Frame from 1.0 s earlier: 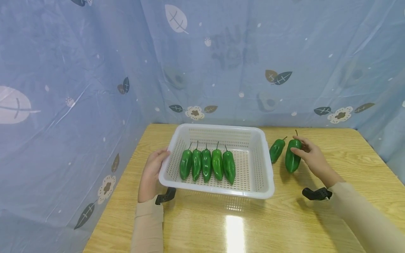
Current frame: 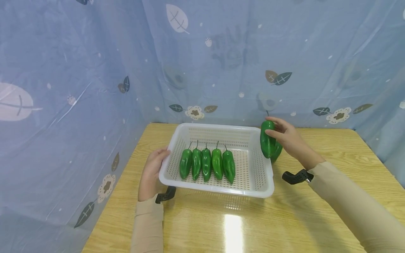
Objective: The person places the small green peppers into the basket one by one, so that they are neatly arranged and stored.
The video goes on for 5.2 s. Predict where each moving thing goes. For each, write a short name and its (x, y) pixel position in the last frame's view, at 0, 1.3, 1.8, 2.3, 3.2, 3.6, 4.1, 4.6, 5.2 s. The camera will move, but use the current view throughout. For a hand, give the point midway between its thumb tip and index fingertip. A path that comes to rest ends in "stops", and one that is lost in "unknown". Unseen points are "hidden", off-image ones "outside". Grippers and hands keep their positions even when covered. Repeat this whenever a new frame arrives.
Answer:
green pepper: (268, 139) (240, 155) (241, 161) (240, 163) (240, 167) stops
right hand: (268, 124) (234, 144) (235, 151) (234, 154) (234, 153) (233, 152) (234, 150) (236, 148) (241, 141)

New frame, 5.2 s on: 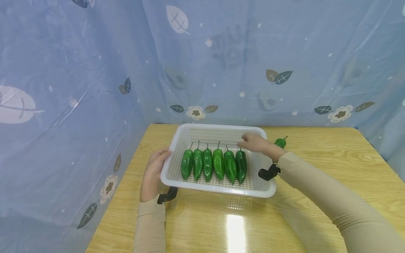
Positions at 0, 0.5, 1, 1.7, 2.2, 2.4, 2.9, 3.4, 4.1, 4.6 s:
right hand: (242, 140) (248, 128) (263, 119) (283, 131) (280, 137) (279, 138) (277, 140) (275, 141) (277, 142) (278, 137)

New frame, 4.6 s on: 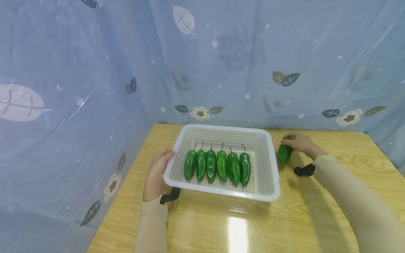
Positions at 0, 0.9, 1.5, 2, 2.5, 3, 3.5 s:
green pepper: (285, 152) (282, 142) (261, 146) (257, 151) (256, 160) (258, 164) (257, 167)
right hand: (283, 140) (276, 129) (255, 133) (251, 138) (252, 150) (253, 153) (252, 156)

